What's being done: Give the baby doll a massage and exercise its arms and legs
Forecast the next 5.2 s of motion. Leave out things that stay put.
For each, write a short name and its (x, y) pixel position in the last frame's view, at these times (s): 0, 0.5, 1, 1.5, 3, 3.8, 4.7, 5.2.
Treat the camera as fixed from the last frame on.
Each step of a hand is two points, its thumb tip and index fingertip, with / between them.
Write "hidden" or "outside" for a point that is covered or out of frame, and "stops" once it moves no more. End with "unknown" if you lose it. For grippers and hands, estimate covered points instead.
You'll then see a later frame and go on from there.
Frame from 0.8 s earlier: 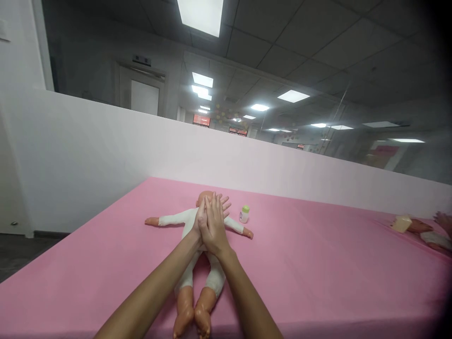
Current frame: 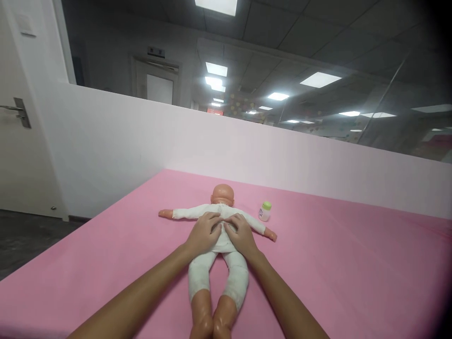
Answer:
left hand: (221, 224)/(227, 220) (217, 223)/(218, 222) (218, 224)/(219, 221) (218, 223)/(220, 219) (217, 223)/(219, 219) (218, 223)/(220, 217) (218, 224)/(221, 210) (219, 225)/(220, 210)
right hand: (226, 223)/(223, 222) (228, 223)/(226, 221) (227, 224)/(224, 218) (228, 224)/(226, 220) (228, 223)/(226, 218) (228, 223)/(226, 215) (228, 222)/(223, 207) (227, 224)/(226, 212)

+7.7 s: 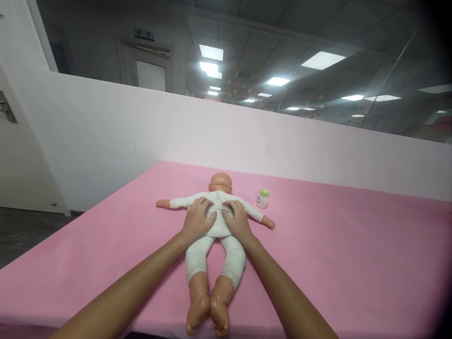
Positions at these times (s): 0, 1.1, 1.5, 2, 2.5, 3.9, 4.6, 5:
left hand: (215, 211)/(215, 206) (215, 214)/(217, 203) (215, 214)/(214, 197) (215, 213)/(213, 208) (215, 214)/(214, 199) (215, 213)/(216, 204) stops
right hand: (225, 211)/(223, 206) (224, 213)/(222, 206) (225, 212)/(223, 203) (225, 213)/(222, 202) (225, 212)/(225, 197) (224, 211)/(220, 204) (224, 211)/(222, 197) (224, 212)/(222, 202)

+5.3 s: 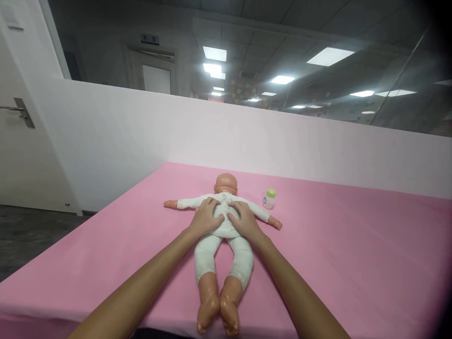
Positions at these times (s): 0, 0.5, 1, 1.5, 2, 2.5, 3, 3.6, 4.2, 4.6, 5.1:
right hand: (231, 214)/(228, 206) (232, 211)/(230, 210) (231, 216)/(228, 207) (231, 215)/(229, 205) (230, 212)/(228, 205) (231, 212)/(229, 203) (230, 215)/(229, 200) (230, 216)/(231, 196) (230, 215)/(230, 197) (232, 213)/(231, 204) (231, 213)/(231, 199)

